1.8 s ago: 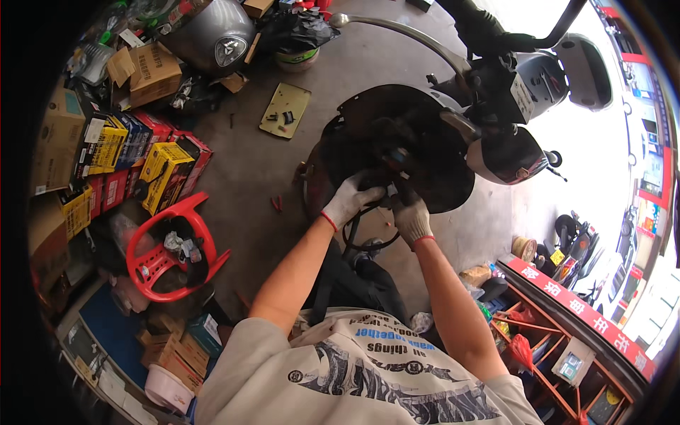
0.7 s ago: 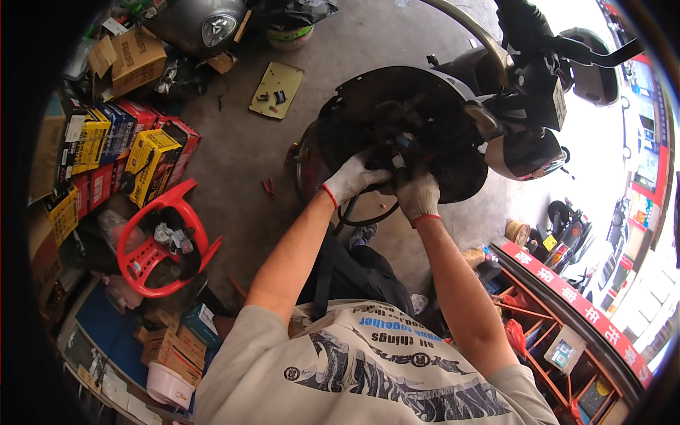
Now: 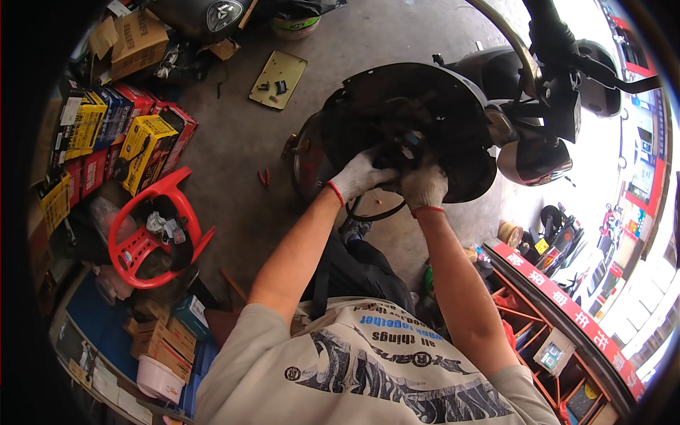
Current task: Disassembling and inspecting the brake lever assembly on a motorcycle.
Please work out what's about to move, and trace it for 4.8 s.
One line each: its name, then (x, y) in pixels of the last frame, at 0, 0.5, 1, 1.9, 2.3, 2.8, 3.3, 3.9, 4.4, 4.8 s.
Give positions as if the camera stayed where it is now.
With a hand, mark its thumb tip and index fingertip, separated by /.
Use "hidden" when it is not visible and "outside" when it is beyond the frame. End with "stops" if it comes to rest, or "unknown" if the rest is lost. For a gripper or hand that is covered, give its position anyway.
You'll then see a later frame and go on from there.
black handlebar switch assembly with cable: hidden hidden hidden hidden hidden hidden hidden (309, 177) (297, 196) (342, 220)
left hand: (398, 173)/(400, 149) (399, 170)/(401, 151) (397, 169)/(401, 149) (399, 165)/(402, 146) (397, 166)/(401, 148) (397, 166)/(399, 147) (363, 154)/(365, 144) (319, 179)/(307, 158) (311, 219)/(307, 192) (330, 246)/(336, 208)
right hand: (404, 158)/(423, 144) (404, 152)/(422, 137) (404, 146)/(411, 135) (402, 148)/(412, 138) (402, 150)/(410, 142) (399, 148)/(413, 135) (402, 155)/(408, 146) (365, 209)/(356, 200) (393, 203)/(397, 192) (333, 236)/(337, 206)

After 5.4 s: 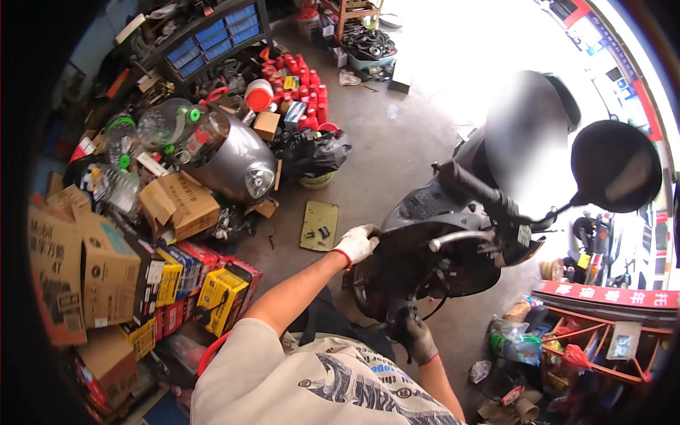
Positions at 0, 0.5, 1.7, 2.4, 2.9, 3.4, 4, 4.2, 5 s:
black handlebar switch assembly with cable: (402, 320) (396, 344) (400, 317) (400, 331) stops
left hand: (378, 237)/(380, 232) (448, 215)/(444, 215) (391, 269)/(396, 264) (384, 347)/(408, 315) (382, 334)/(408, 317) (383, 336)/(406, 318) (382, 332)/(409, 316) (382, 335)/(412, 319) (385, 342)/(407, 326)
right hand: (409, 321)/(400, 313) (408, 338)/(400, 334) (395, 319)/(403, 313) (387, 342)/(420, 321) (385, 341)/(417, 325) (383, 341)/(414, 325) (386, 337)/(414, 322) (388, 338)/(406, 323) (393, 343)/(403, 326)

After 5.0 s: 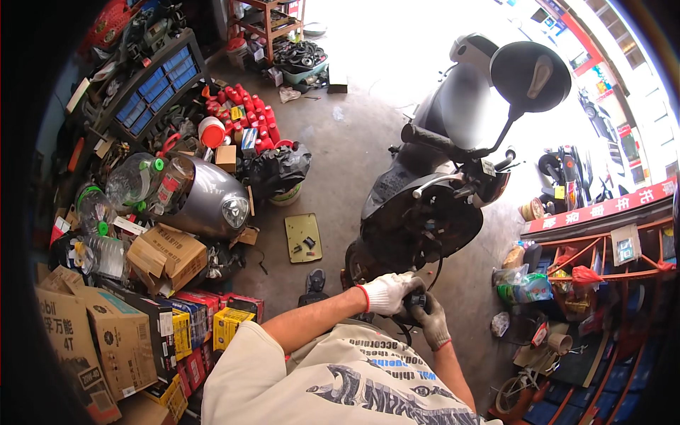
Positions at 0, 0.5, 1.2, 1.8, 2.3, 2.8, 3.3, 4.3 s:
left hand: (405, 310)/(420, 289) (406, 311)/(420, 289) (402, 306)/(414, 283) (398, 308)/(410, 284) (397, 307)/(411, 283) (398, 307)/(412, 278) (392, 314)/(413, 289) (404, 319)/(421, 291)
right hand: (413, 308)/(415, 292) (412, 308)/(414, 295) (408, 303)/(416, 288) (403, 305)/(415, 288) (401, 303)/(414, 284) (402, 303)/(411, 285) (396, 310)/(408, 292) (402, 310)/(412, 292)

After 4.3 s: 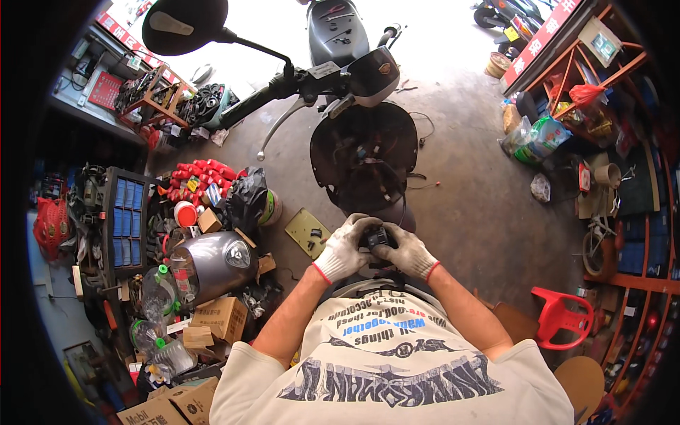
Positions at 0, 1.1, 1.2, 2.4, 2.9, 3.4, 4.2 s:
black handlebar switch assembly with cable: (375, 239) (387, 233) (387, 235) (399, 229) (390, 216) (379, 206) hidden
left hand: (381, 258)/(377, 223) (265, 86)/(289, 78) (269, 82)/(293, 74) (322, 179)/(331, 178) (394, 233)/(378, 201) (377, 213)/(369, 187) (385, 227)/(389, 204)
right hand: (376, 250)/(382, 225) (389, 235)/(386, 222) (389, 236)/(386, 223) (396, 233)/(397, 219) (390, 217)/(385, 211) (386, 193)/(372, 198) (407, 211)/(394, 214)

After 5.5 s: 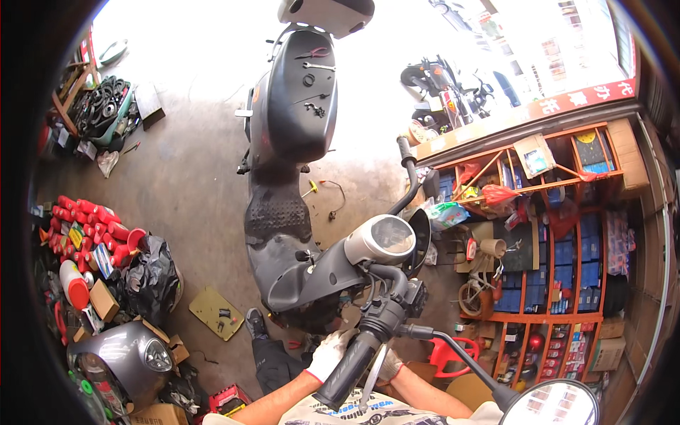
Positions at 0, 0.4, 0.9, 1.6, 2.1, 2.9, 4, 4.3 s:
black handlebar switch assembly with cable: hidden hidden hidden (358, 348) (362, 351) (368, 360) (370, 368) (374, 362)
black-headed ignition key: (302, 256) (302, 256) (302, 256) (302, 256) hidden hidden (314, 248) (313, 243)
left hand: (360, 355)/(356, 333) (356, 355)/(352, 335) (357, 355)/(354, 336) (334, 341)/(328, 326) (354, 287)/(362, 266) (335, 286)/(341, 267) (320, 253)/(320, 246) (320, 251)/(315, 247)
right hand: (370, 334)/(353, 334) (367, 340)/(354, 336) (365, 340)/(350, 338) (362, 334)/(345, 334) (369, 338)/(350, 338) (379, 344)/(362, 345) (381, 351)/(366, 355) (386, 350)/(368, 351)

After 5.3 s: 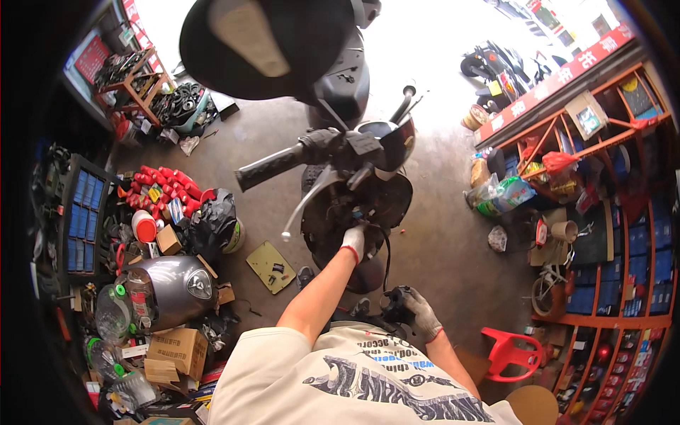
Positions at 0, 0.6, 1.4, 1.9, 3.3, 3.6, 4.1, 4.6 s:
black handlebar switch assembly with cable: (397, 305) (411, 318) (416, 317) (425, 312) (413, 321) (408, 315) (400, 313) (383, 327)
left hand: (366, 224)/(372, 227) (347, 211)/(357, 211) (349, 207)/(357, 209) (342, 211)/(345, 223) (335, 222)/(344, 235) (326, 271)/(330, 273) (396, 327)/(385, 305) (382, 338)/(378, 315)
right hand: (405, 296)/(396, 289) (420, 310)/(411, 303) (431, 309)/(417, 303) (436, 304)/(425, 298) (426, 310)/(415, 306) (430, 304)/(418, 300) (401, 322)/(398, 303) (404, 329)/(395, 314)

